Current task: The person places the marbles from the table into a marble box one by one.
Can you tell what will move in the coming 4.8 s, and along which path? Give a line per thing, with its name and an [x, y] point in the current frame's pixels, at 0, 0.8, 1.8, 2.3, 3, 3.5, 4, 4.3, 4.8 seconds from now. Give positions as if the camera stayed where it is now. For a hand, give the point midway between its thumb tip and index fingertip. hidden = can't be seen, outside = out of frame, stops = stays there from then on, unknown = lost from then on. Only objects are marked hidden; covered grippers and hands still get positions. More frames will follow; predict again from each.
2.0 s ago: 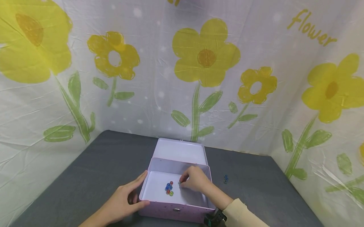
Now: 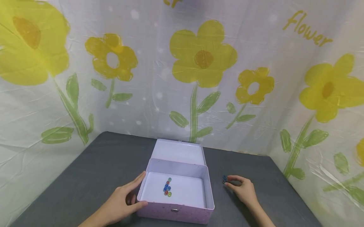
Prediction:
green glass marble: [224, 183] [223, 182] [233, 166] [215, 167] [187, 163] [176, 160] [172, 168] [171, 176] [175, 184]
right hand: [222, 180] [220, 180] [230, 165] [212, 166] [184, 162] [173, 159] [169, 168] [169, 175] [172, 183]

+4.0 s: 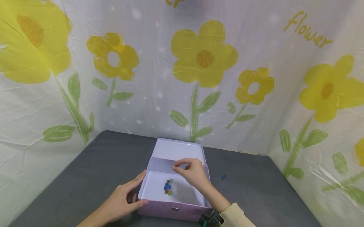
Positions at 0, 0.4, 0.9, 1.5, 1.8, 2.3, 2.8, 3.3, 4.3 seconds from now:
green glass marble: [173, 167] [172, 175] [175, 183] [171, 183] stops
right hand: [169, 167] [169, 174] [173, 182] [174, 176] [184, 169] [214, 160] [223, 171] [222, 176] [222, 172]

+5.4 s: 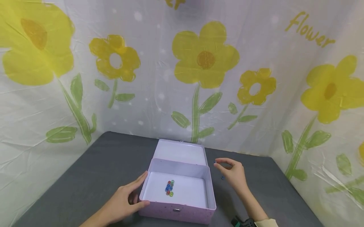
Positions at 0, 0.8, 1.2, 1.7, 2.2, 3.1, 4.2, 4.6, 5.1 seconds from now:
blue glass marble: [215, 164] [198, 158] [188, 161] [178, 164] [176, 173] [179, 187] [174, 188] stops
right hand: [211, 162] [195, 158] [185, 161] [176, 164] [173, 174] [177, 188] [204, 163] [218, 168] [221, 177]

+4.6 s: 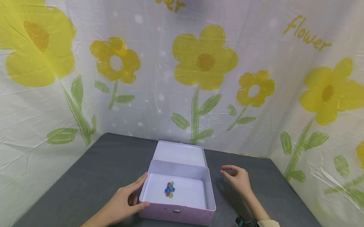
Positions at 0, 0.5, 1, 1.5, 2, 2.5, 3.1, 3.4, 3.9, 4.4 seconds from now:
blue glass marble: [222, 179] [222, 179] [222, 179] [222, 178] [227, 171] [226, 161] [202, 163] [188, 169] [179, 174] hidden
right hand: [217, 170] [220, 179] [220, 179] [219, 177] [223, 171] [222, 160] [199, 164] [185, 169] [175, 175] unknown

